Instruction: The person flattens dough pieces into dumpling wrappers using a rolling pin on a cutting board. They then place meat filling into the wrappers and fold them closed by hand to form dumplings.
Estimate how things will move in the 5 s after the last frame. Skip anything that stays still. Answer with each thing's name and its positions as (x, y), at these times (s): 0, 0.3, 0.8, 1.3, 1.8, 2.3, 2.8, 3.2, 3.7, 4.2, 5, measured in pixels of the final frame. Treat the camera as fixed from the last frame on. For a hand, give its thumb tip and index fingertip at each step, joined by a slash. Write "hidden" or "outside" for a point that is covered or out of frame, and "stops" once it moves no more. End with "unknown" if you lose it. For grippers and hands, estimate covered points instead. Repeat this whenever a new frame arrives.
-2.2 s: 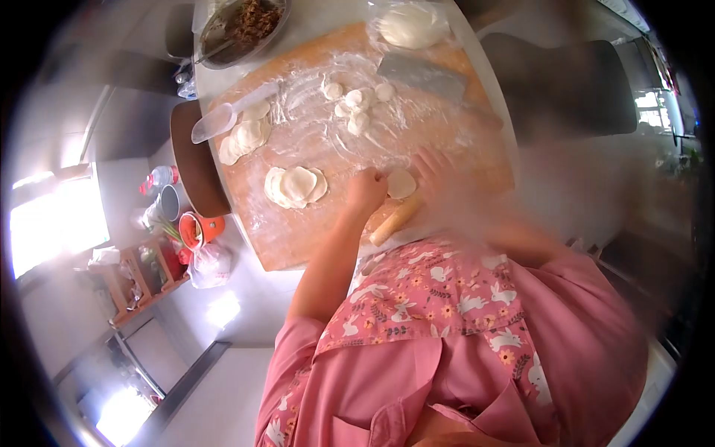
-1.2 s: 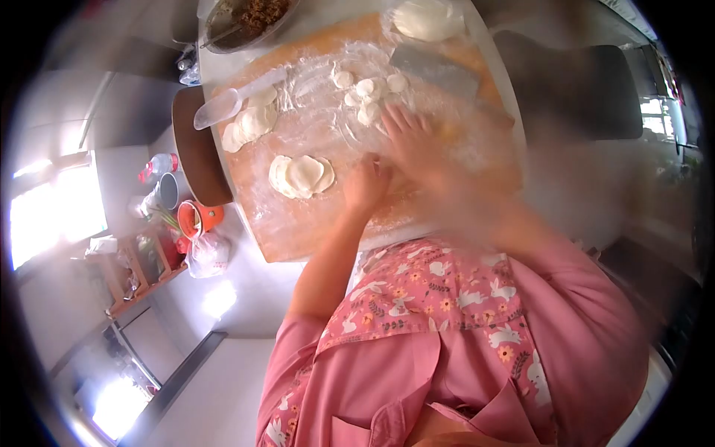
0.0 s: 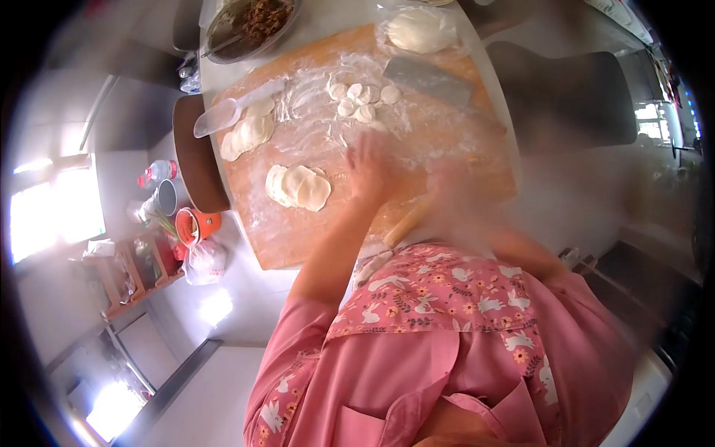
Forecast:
wooden rolling pin: (431, 203) (452, 182) (445, 164) (438, 198) (440, 175) (431, 166) (424, 197) (436, 200) (466, 186) (465, 169) (453, 169)
round dough piece: (366, 135) (435, 173) (425, 176) (418, 182) (416, 182) (407, 181) (398, 184) (361, 187) (316, 192) stops
round dough piece: (346, 107) (346, 107) (346, 107) (346, 107) (346, 107) (346, 107) (346, 107) (345, 109) (451, 178) (440, 176) (428, 185)
left hand: (391, 164)/(382, 138) (431, 186)/(428, 171) (420, 173)/(413, 171) (405, 178)/(401, 177) (402, 173)/(400, 172) (399, 172)/(395, 167) (381, 174)/(377, 174) (356, 127)/(345, 103) (458, 190)/(454, 173) (436, 170)/(432, 166) (417, 176)/(413, 175)
right hand: (437, 187)/(437, 176) (430, 149)/(425, 132) (424, 151)/(423, 122) (442, 178)/(435, 151) (417, 159)/(415, 129) (407, 141)/(405, 117) (417, 178)/(414, 153) (439, 196)/(441, 188) (456, 160)/(449, 142) (440, 159)/(437, 129) (432, 157)/(430, 129)

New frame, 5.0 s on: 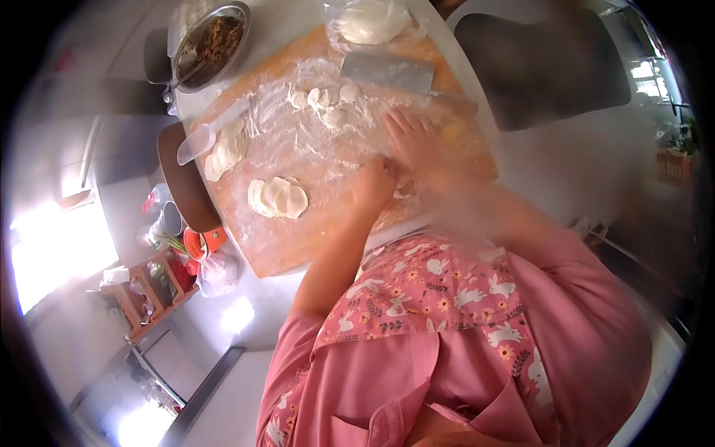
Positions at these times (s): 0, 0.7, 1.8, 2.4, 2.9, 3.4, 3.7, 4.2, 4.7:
wooden rolling pin: (422, 160) (414, 187) (420, 190) (431, 167) (424, 193) (421, 172) (416, 194) (403, 166) (395, 174)
round dough piece: (401, 179) (387, 179) (294, 203) stops
round dough piece: (335, 117) (335, 117) (328, 119) (412, 167) (405, 181) (399, 182) (392, 182) (386, 181) (374, 184)
left hand: (389, 171)/(386, 170) (376, 178)/(376, 176) (340, 143)/(323, 120) (412, 167)/(405, 163) (401, 182)/(395, 179) (385, 177)/(385, 172) (378, 183)/(379, 181) (378, 173)/(374, 169) (366, 174)/(362, 171)
right hand: (399, 150)/(392, 122) (398, 169)/(391, 142) (423, 179)/(415, 158) (418, 150)/(411, 125) (420, 177)/(419, 147) (392, 157)/(391, 127) (407, 175)/(402, 149) (374, 145)/(371, 118) (368, 152)/(366, 127)

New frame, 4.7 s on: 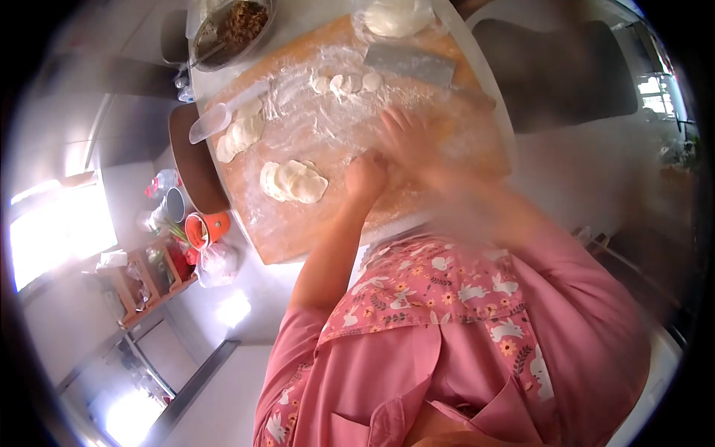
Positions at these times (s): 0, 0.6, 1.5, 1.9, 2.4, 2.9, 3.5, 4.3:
wooden rolling pin: (413, 162) (428, 183) (437, 169) (432, 175) (424, 182) (421, 146) (412, 177) (448, 142)
round dough piece: (391, 171) (303, 188) (303, 188) (303, 188) (303, 188) (303, 188) (303, 188) hidden
round dough piece: (372, 82) (370, 86) (416, 158) (413, 163) (409, 168) (401, 170) (389, 169) (303, 199)
left hand: (383, 161)/(379, 158) (393, 103)/(376, 79) (415, 159)/(411, 156) (406, 160)/(401, 158) (398, 168)/(396, 167) (390, 159)/(388, 156) (374, 164)/(373, 163) (418, 168)/(409, 134)
right hand: (387, 138)/(387, 115) (440, 169)/(440, 156) (427, 146)/(420, 121) (425, 150)/(418, 127) (426, 158)/(421, 134) (396, 134)/(392, 109) (402, 161)/(397, 136) (438, 120)/(443, 97)

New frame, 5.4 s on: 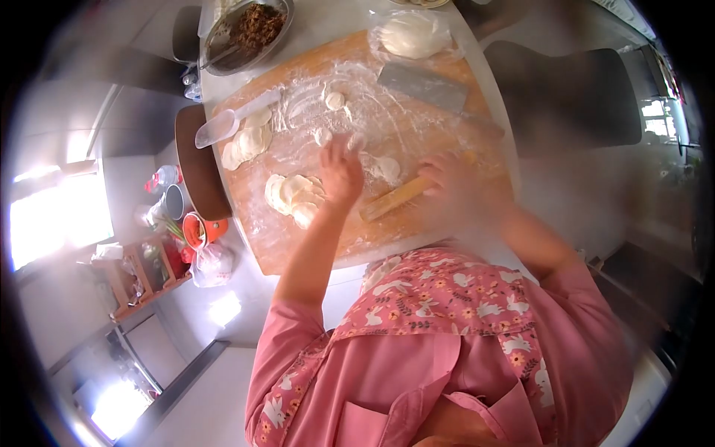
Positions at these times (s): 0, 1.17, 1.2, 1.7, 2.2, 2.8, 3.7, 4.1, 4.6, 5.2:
wooden rolling pin: (420, 186) (435, 177) (434, 173) (429, 196) (427, 193) (418, 201) (413, 208) (424, 203) (437, 169) (439, 190)
round dough piece: (387, 169) (408, 184) (407, 182) (406, 188) (401, 189) (395, 193) (386, 196) (328, 217) stops
round dough piece: (355, 142) (358, 142) (358, 142) (358, 142) (358, 142) (358, 142) (358, 142) (358, 145) (425, 182) (418, 185)
left hand: (351, 156)/(351, 136) (405, 181)/(404, 175) (402, 179)/(400, 173) (396, 187)/(392, 183) (394, 188)/(388, 191) (384, 184)/(378, 185) (365, 192)/(364, 191) (391, 166)/(371, 141) (417, 175)/(416, 166) (412, 185)/(407, 184)
right hand: (431, 191)/(423, 173) (415, 165)/(412, 140) (410, 160)/(408, 134) (421, 173)/(414, 149) (411, 173)/(406, 148) (410, 184)/(405, 160) (409, 198)/(403, 173) (428, 196)/(420, 179) (426, 146)/(422, 128) (424, 174)/(418, 146)

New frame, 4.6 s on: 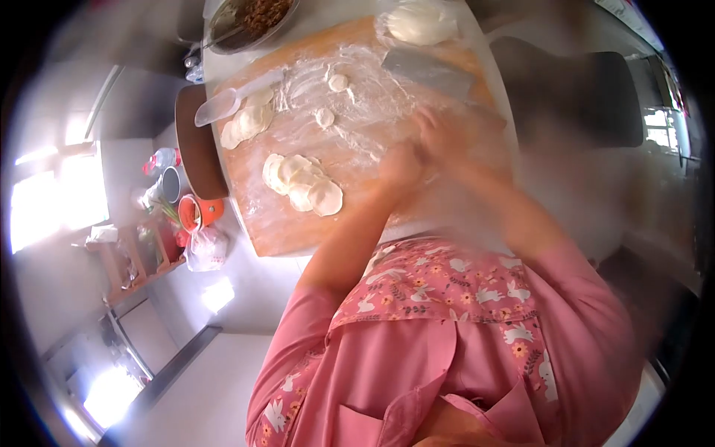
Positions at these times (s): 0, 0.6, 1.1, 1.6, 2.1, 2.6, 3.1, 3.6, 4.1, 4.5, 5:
wooden rolling pin: (438, 155) (439, 176) (435, 164) (431, 194) (425, 187) (431, 195) (443, 181) (445, 163) (441, 189) (440, 189) (436, 182)
round dough piece: (426, 168) (419, 170) (414, 176) (411, 179) (404, 177) (308, 192) (317, 212) stops
round dough piece: (325, 117) (325, 117) (325, 117) (325, 117) (325, 117) (325, 117) (436, 169) (424, 162) (421, 168) (415, 170) (412, 171)
left hand: (418, 160)/(417, 151) (413, 170)/(407, 168) (403, 165)/(401, 160) (399, 170)/(396, 172) (393, 172)/(390, 173) (322, 176)/(306, 160) (454, 186)/(448, 167) (423, 160)/(418, 159) (413, 165)/(406, 164) (405, 166)/(399, 163) (403, 170)/(400, 168)
right hand: (427, 132)/(425, 114) (425, 159)/(420, 130) (420, 151)/(414, 127) (430, 176)/(422, 150) (417, 165)/(411, 140) (434, 196)/(427, 179) (443, 152)/(437, 132) (427, 145)/(420, 117) (433, 150)/(427, 121) (437, 172)/(431, 149) (420, 157)/(411, 132)

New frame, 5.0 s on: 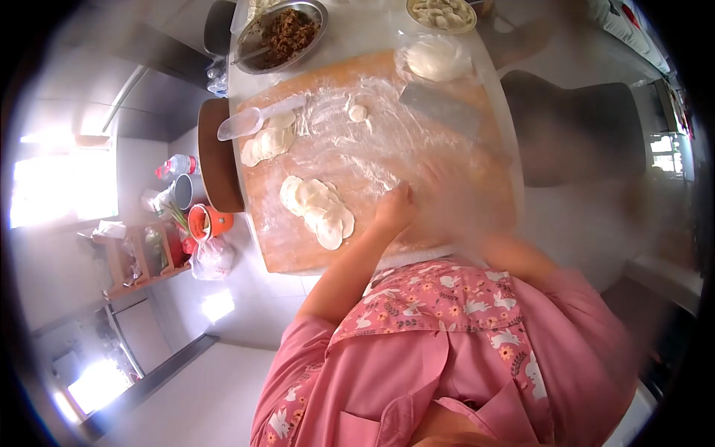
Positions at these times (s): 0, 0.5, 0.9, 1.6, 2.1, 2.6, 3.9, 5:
wooden rolling pin: (444, 213) (442, 208) (445, 226) (455, 219) (455, 200) (448, 212) (439, 225) (446, 231)
round dough piece: (422, 202) (418, 207) (373, 218) (346, 223) stops
round dough piece: (357, 113) (357, 113) (357, 113) (438, 208) (438, 198) (432, 200) (420, 211) (323, 219)
left hand: (413, 200)/(411, 199) (405, 197)/(402, 198) (357, 219)/(351, 214) (440, 222)/(442, 202) (434, 196)/(428, 191) (423, 196)/(420, 190) (412, 204)/(411, 204) (340, 225)/(341, 224)
right hand: (430, 189)/(424, 165) (419, 180)/(418, 157) (445, 232)/(439, 214) (452, 193)/(447, 171) (437, 179)/(432, 155) (446, 193)/(442, 171) (439, 202)/(437, 179) (451, 229)/(444, 212)

